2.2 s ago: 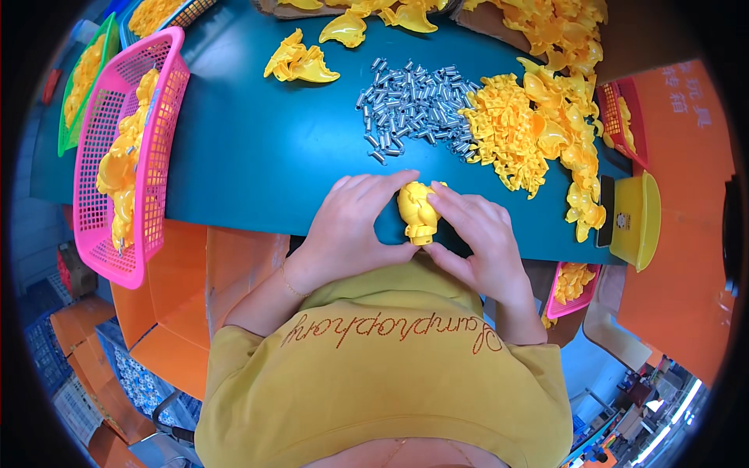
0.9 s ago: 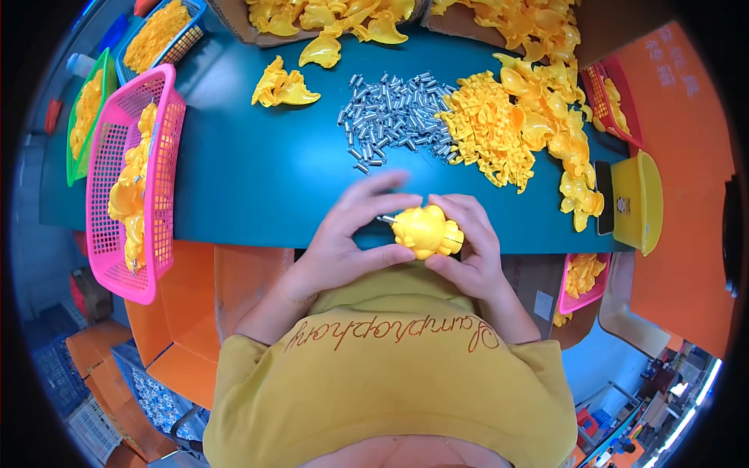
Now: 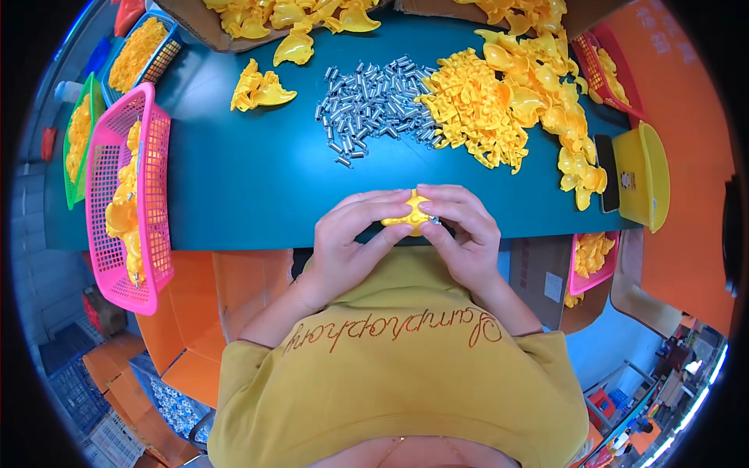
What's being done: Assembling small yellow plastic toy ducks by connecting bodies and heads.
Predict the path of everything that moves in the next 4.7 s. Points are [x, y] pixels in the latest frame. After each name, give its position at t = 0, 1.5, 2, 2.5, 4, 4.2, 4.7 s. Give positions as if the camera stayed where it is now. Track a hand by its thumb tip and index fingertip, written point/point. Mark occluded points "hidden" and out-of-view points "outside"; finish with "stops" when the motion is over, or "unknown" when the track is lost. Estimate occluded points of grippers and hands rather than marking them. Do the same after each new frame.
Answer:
assembled yellow plastic toy: [412, 214] [266, 202] [126, 226] [133, 267] stops
yellow plastic toy shell: [272, 91] [272, 91] [272, 91] [269, 91] [408, 220] stops
left hand: [407, 232]/[408, 209] [296, 222]/[242, 192] [116, 217]/[97, 208] [256, 134]/[255, 104] [393, 250]/[403, 244] [402, 251]/[410, 236] [404, 261]/[403, 187]
right hand: [420, 227]/[418, 207] [414, 234]/[418, 192] [435, 148]/[434, 140] [444, 154]/[443, 144] [416, 214]/[407, 202] [407, 210]/[406, 195] [408, 207]/[404, 196]

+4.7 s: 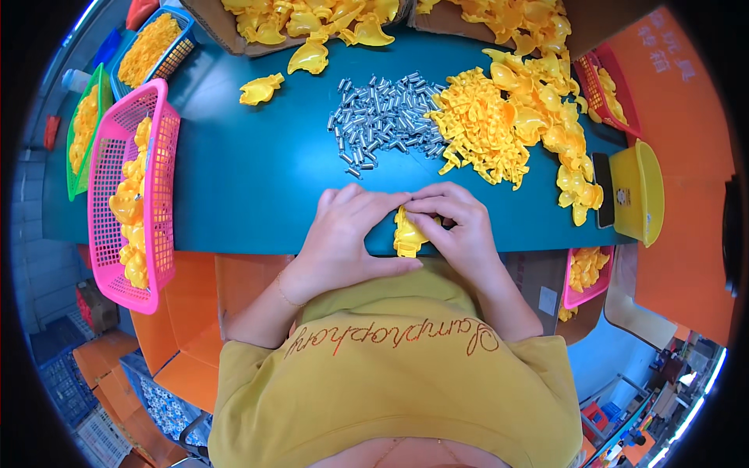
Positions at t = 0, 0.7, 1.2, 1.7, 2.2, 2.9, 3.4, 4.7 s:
yellow plastic toy shell: hidden hidden hidden hidden hidden hidden [532, 125] [441, 205]
small yellow plastic insert: hidden hidden [460, 156] [416, 206] [413, 205] hidden hidden hidden
left hand: [408, 270]/[410, 198] [407, 270]/[415, 209] [407, 265]/[413, 201] [407, 262]/[412, 197] [407, 261]/[410, 196] [404, 262]/[408, 200] [408, 256]/[407, 193] [407, 254]/[407, 192]
right hand: [413, 218]/[409, 207] [427, 213]/[428, 194] [459, 165]/[462, 156] [429, 218]/[428, 206] [445, 231]/[424, 211] [529, 152]/[533, 143] [516, 123]/[524, 117] [436, 225]/[443, 191]

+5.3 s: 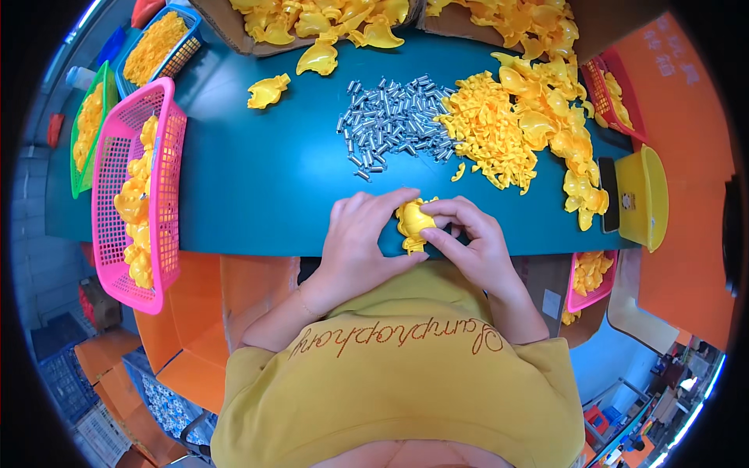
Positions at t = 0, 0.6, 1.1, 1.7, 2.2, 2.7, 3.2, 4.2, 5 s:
yellow plastic toy shell: hidden hidden hidden hidden [563, 133] [459, 217] [461, 217] [419, 223] [414, 220]
left hand: [415, 254]/[415, 196] [421, 248]/[416, 194] [418, 247]/[415, 192] [408, 255]/[403, 191] [410, 258]/[407, 190] [405, 260]/[404, 190] [407, 261]/[398, 190] [407, 254]/[414, 191] [410, 255]/[414, 188]
right hand: [424, 237]/[421, 210] [416, 237]/[420, 214] [408, 233]/[412, 206] [477, 194]/[479, 172] [556, 137]/[554, 125] [474, 228]/[471, 194] [443, 240]/[468, 192] [422, 264]/[427, 211] [421, 264]/[422, 209]

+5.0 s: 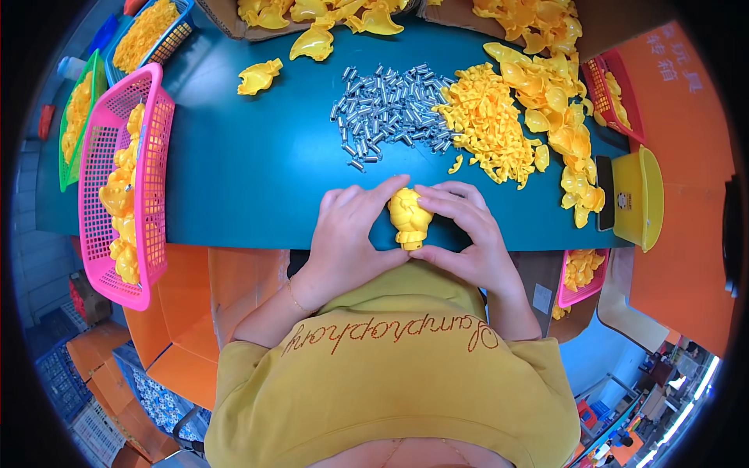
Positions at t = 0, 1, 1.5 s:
yellow plastic toy shell: [399, 216] [400, 213] [419, 231]
left hand: [404, 248]/[410, 180] [419, 245]/[408, 176] [413, 248]/[401, 179]
right hand: [415, 257]/[419, 201] [411, 247]/[410, 195] [413, 253]/[434, 197]

